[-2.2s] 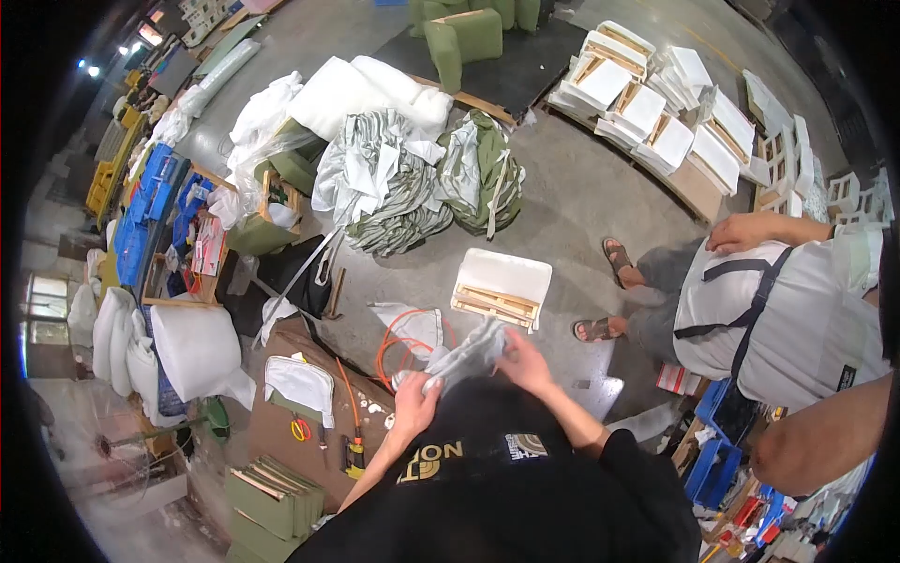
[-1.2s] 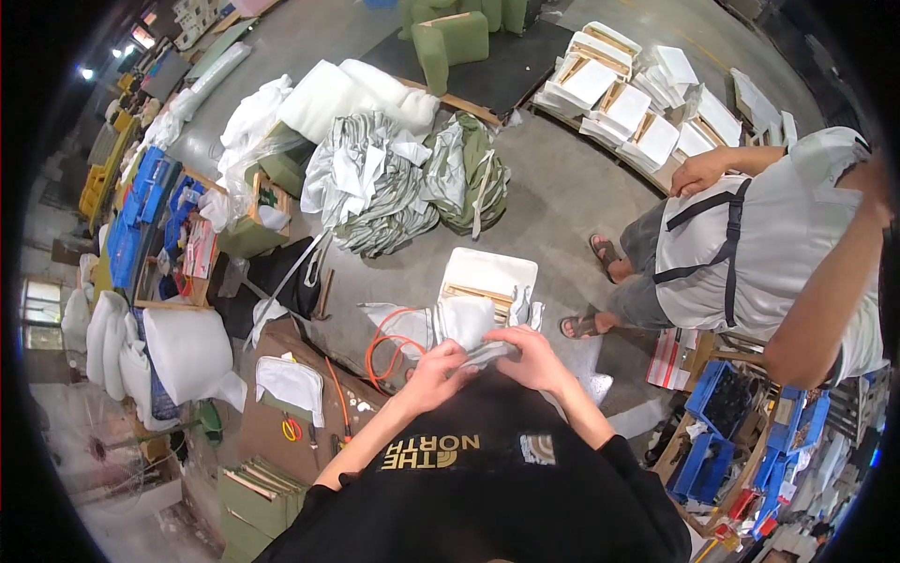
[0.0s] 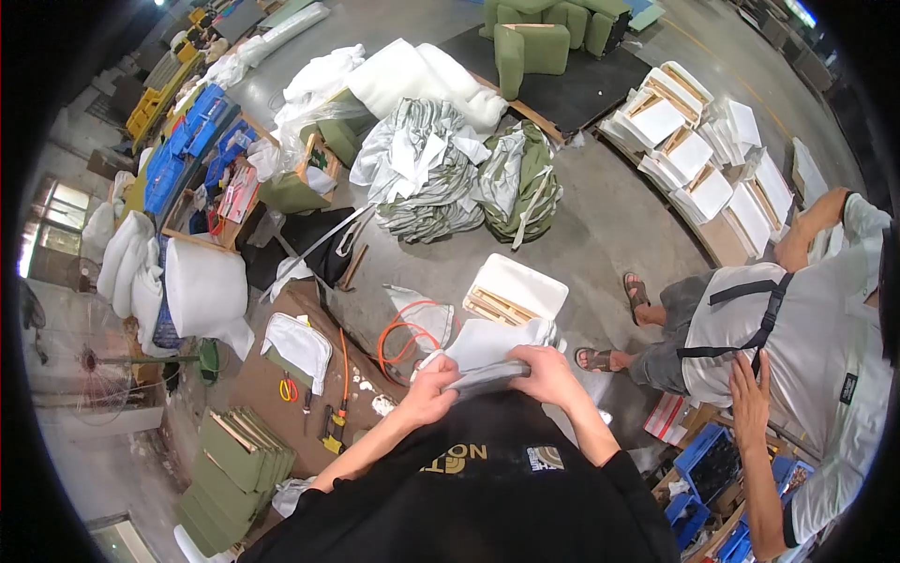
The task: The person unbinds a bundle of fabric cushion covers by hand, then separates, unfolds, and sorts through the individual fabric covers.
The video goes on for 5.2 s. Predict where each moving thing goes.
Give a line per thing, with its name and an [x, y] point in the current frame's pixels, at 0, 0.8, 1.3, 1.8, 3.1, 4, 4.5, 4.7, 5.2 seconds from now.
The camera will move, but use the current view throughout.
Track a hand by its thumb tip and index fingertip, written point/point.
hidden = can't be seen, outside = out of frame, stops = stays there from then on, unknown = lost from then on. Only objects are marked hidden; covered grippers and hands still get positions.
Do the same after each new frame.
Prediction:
grey fabric cushion cover: [485, 355] [488, 338] [488, 338] [477, 344] [426, 393] [400, 410] [414, 360] [420, 350] [435, 306]
left hand: [452, 391]/[460, 380] [461, 380]/[469, 358] [452, 376]/[460, 358] [435, 375]/[437, 353] [379, 426]/[383, 414] [394, 437]/[390, 421] [408, 393]/[401, 381] [406, 380]/[398, 368] [412, 344]/[401, 328]
right hand: [510, 382]/[510, 358] [518, 371]/[506, 353] [524, 381]/[511, 357] [494, 370]/[487, 349] [527, 386]/[529, 382] [430, 404]/[395, 386] [452, 345]/[435, 345] [456, 334]/[442, 334] [472, 285]/[460, 277]

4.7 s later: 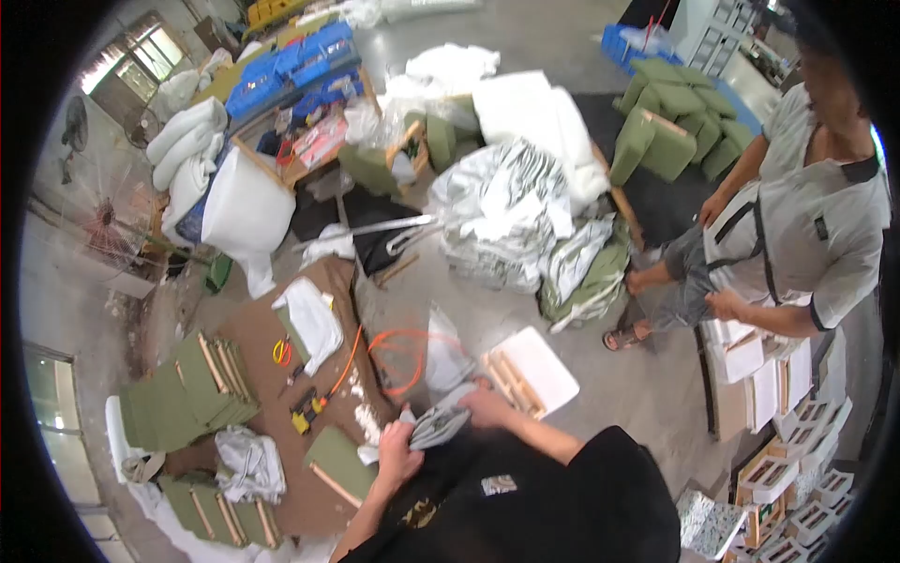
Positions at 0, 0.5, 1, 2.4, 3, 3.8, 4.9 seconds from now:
grey fabric cushion cover: [437, 419] [471, 392] [461, 402] [405, 412] [409, 408] [414, 411] [436, 386]
left hand: [415, 446]/[414, 433] [439, 425]/[435, 407] [416, 441]/[416, 421] [355, 447]/[359, 441] [365, 444]/[366, 429] [382, 434]/[384, 421] [381, 408]/[383, 398]
right hand: [474, 415]/[461, 407] [510, 382]/[503, 368] [522, 396]/[514, 383] [483, 191]/[490, 187] [453, 369]/[439, 358] [457, 408]/[442, 385] [498, 386]/[494, 370]

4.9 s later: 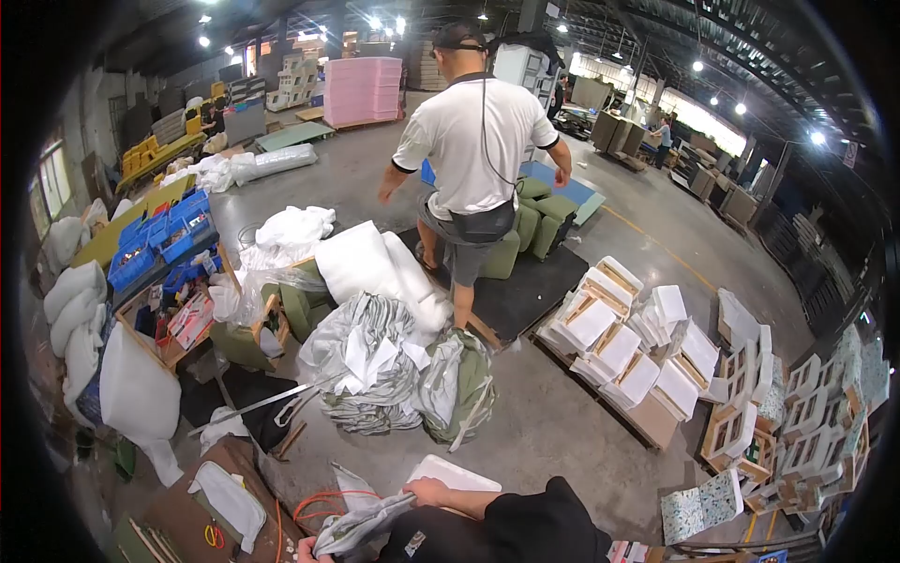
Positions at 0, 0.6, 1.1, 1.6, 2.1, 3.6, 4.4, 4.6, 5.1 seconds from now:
grey fabric cushion cover: [360, 521] [350, 528] outside outside outside [258, 546] [301, 445] [341, 447] [353, 459]
left hand: [321, 546]/[320, 539] outside outside outside outside outside [258, 532]/[249, 534] [278, 540]/[274, 541] [135, 473]/[155, 465]
right hand: [415, 506]/[406, 495] [393, 525]/[381, 507] unknown

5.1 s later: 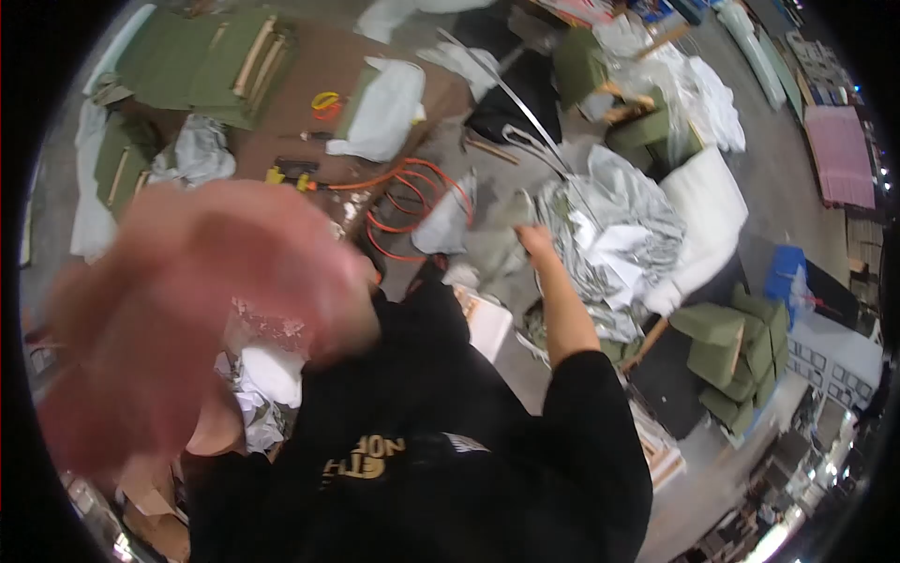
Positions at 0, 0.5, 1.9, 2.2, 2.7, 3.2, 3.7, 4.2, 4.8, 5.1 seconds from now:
grey fabric cushion cover: [495, 246] [455, 205] [469, 192] stops
left hand: [195, 462]/[333, 307] outside/[579, 503] unknown
right hand: [515, 229]/[516, 231] [479, 211]/[485, 205] [462, 307]/[463, 308] unknown

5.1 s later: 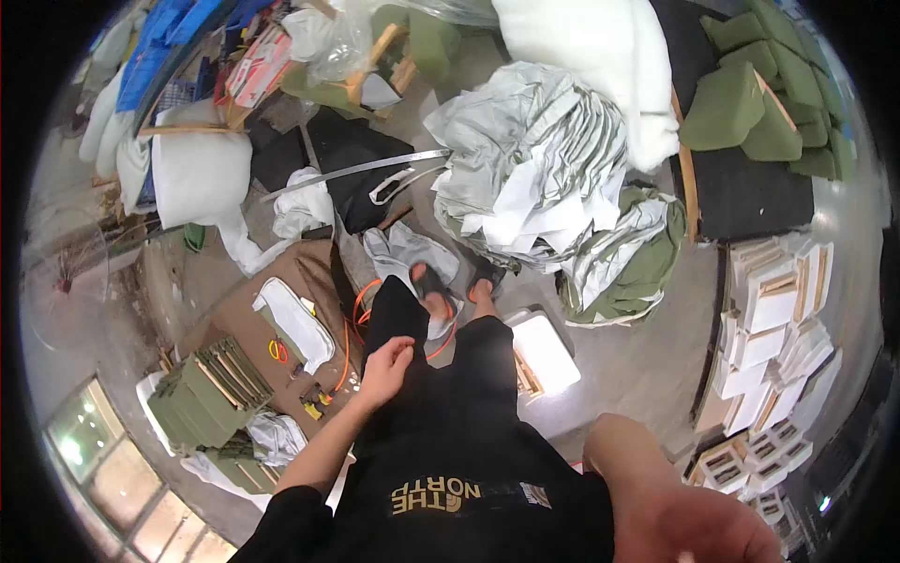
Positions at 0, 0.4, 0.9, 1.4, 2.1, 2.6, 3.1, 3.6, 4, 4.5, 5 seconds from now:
grey fabric cushion cover: [489, 141] [489, 141] [485, 138] [411, 147] [392, 129] [378, 116] hidden hidden hidden hidden hidden
grey cover with white flap: hidden hidden hidden [481, 99] [404, 131] [421, 140] stops
grey cover with green patch: hidden hidden hidden hidden [490, 101] [485, 117] [372, 157] [357, 157] stops
grey fabric cushion cover: hidden hidden hidden hidden hidden hidden [511, 132] [511, 132] [511, 132] [459, 111] [474, 121]
left hand: [410, 350]/[410, 341] [479, 197]/[477, 189] [467, 141]/[467, 142] [389, 143]/[389, 144] [361, 122]/[360, 125] [424, 152]/[424, 146] [325, 168]/[319, 173] [396, 220]/[396, 218] [372, 249]/[373, 250] [406, 172]/[397, 161] [457, 136]/[442, 120]

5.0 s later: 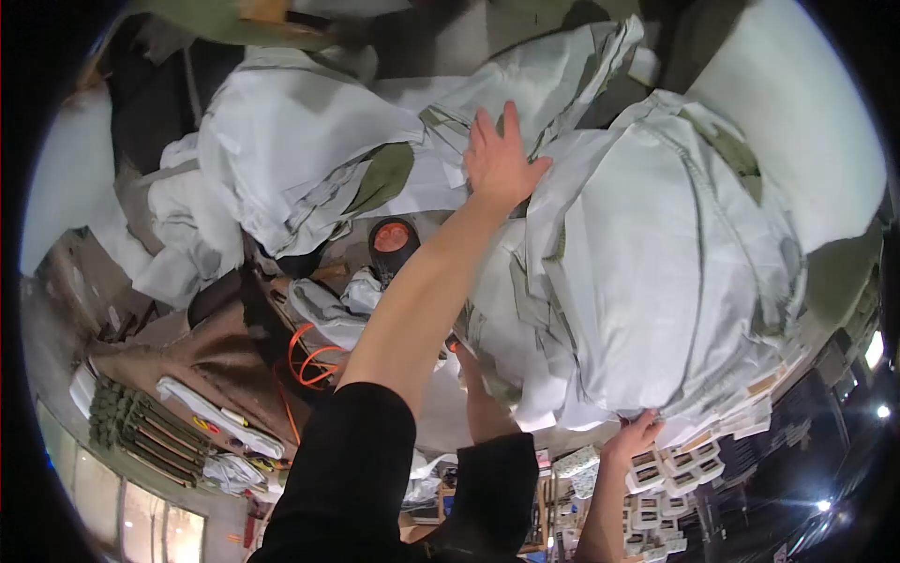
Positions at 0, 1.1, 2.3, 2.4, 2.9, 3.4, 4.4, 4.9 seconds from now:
grey fabric cushion cover: [541, 91] [369, 160] hidden hidden hidden hidden hidden hidden
grey cover with green patch: [668, 260] [669, 296] [449, 501] [449, 501] [449, 501] hidden hidden hidden
grey cover with green patch: hidden hidden [677, 305] [685, 313] [757, 306] [267, 215] hidden hidden
grey fabric cushion cover: hidden hidden hidden hidden [754, 388] [728, 371] outside hidden
grey cover with green patch: hidden hidden hidden hidden hidden hidden [770, 382] [250, 157]
left hand: [536, 159]/[513, 105] [249, 230]/[232, 226] [650, 474]/[655, 437] [667, 466]/[668, 429] [687, 381]/[659, 339] [156, 357]/[130, 318] [670, 488]/[658, 420] [184, 336]/[152, 322]
right hand: [654, 414]/[659, 409] [638, 455]/[635, 445] [707, 393]/[713, 394] [717, 399]/[715, 393] [707, 440]/[711, 429] [644, 453]/[665, 445] [637, 485]/[674, 469] [676, 380]/[686, 385]

